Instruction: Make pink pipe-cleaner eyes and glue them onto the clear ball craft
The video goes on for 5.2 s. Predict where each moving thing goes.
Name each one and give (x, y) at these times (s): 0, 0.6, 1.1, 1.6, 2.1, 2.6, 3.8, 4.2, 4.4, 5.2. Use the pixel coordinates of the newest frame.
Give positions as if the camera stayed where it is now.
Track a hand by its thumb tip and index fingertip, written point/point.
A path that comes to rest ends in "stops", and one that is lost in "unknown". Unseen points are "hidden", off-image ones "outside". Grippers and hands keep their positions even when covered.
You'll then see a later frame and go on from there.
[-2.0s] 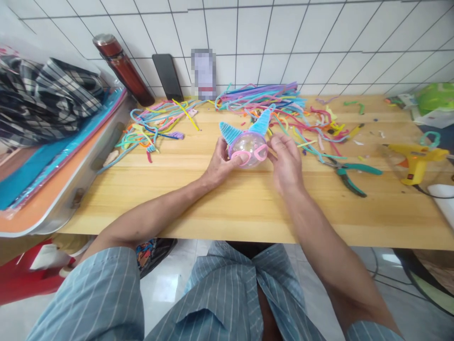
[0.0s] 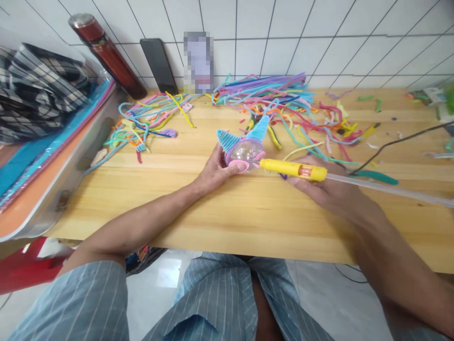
yellow hot glue gun: (295, 170) (290, 178) (287, 177) (287, 177) (288, 177) (287, 177) hidden (404, 159) stops
left hand: (247, 168)/(239, 134) (248, 169)/(236, 128) (248, 169)/(235, 128) (248, 169)/(236, 128) (247, 170)/(234, 127) (247, 168)/(241, 138) (246, 166)/(237, 145) (247, 166)/(238, 142) (248, 168)/(237, 132) (246, 168)/(238, 137)

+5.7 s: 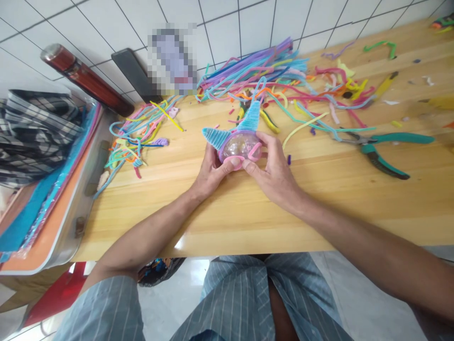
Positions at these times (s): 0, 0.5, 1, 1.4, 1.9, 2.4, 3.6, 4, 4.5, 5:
left hand: (240, 161)/(228, 128) (239, 161)/(224, 127) (240, 162)/(219, 122) (238, 161)/(219, 124) (239, 160)/(219, 122) (240, 161)/(219, 122) (239, 161)/(220, 123) (239, 162)/(218, 120) (237, 162)/(218, 121) (239, 162)/(221, 124)
right hand: (241, 161)/(250, 133) (240, 164)/(251, 134) (239, 164)/(250, 134) (239, 164)/(250, 133) (239, 163)/(249, 134) (239, 163)/(248, 134) (240, 166)/(251, 135) (262, 143)/(261, 150) (281, 140)/(277, 157) (257, 154)/(272, 130)

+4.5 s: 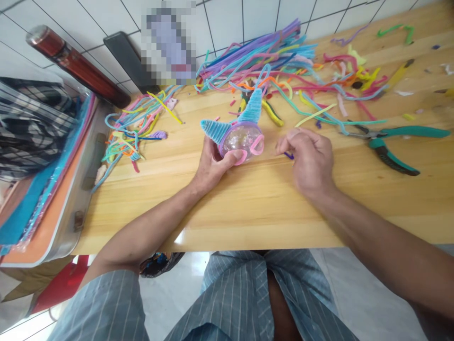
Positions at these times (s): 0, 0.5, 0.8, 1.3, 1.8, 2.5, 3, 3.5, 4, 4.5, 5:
clear ball craft with blue ears and pink eyes: (242, 141) (242, 140) (242, 141) (242, 140) (242, 140) (242, 141) (242, 141) (242, 141) (243, 142) (243, 131) (245, 137)
left hand: (238, 156)/(218, 112) (240, 156)/(222, 115) (239, 158)/(226, 121) (239, 157)/(229, 129) (241, 153)/(227, 121) (240, 153)/(220, 112) (240, 153)/(218, 111) (239, 153)/(220, 112) (243, 152)/(228, 122) (242, 131)/(239, 121) (245, 144)/(239, 118)
right hand: (286, 132)/(281, 151) (259, 148)/(276, 122) (239, 162)/(258, 124) (238, 158)/(254, 125) (237, 158)/(252, 124) (237, 159)/(252, 125) (236, 159)/(251, 124) (236, 158)/(251, 126) (240, 159)/(253, 126) (243, 146)/(259, 108) (245, 157)/(263, 117)

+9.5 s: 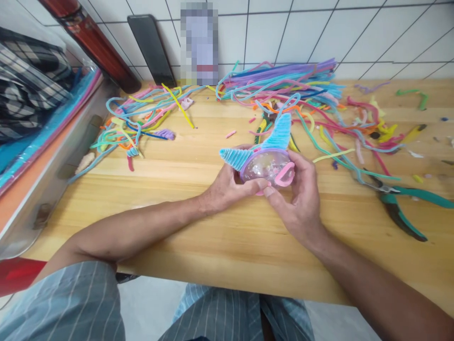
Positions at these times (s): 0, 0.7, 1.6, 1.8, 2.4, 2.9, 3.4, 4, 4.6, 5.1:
clear ball craft with blue ears and pink eyes: (267, 170) (267, 169) (267, 169) (268, 168) (269, 168) (273, 165) (279, 160) (268, 161) stops
left hand: (276, 189)/(260, 147) (278, 188)/(264, 150) (278, 186)/(265, 151) (279, 185)/(266, 150) (268, 177)/(269, 148) (259, 173)/(267, 149) (267, 191)/(264, 138) (264, 176)/(262, 140) (248, 153)/(261, 147) (249, 151)/(265, 146)
right hand: (259, 188)/(284, 153) (259, 186)/(284, 153) (260, 186)/(284, 152) (259, 186)/(284, 152) (264, 182)/(286, 152) (275, 176)/(288, 151) (292, 163)/(291, 156) (276, 179)/(287, 149) (300, 162)/(292, 155) (297, 162)/(290, 156)

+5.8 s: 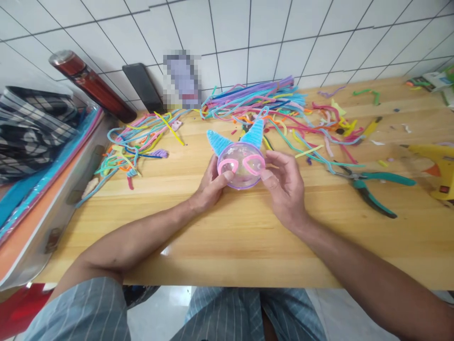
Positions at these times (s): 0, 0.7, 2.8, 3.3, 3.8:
left hand: (230, 172)/(233, 153) (242, 178)/(236, 155) (253, 188)/(238, 152) stops

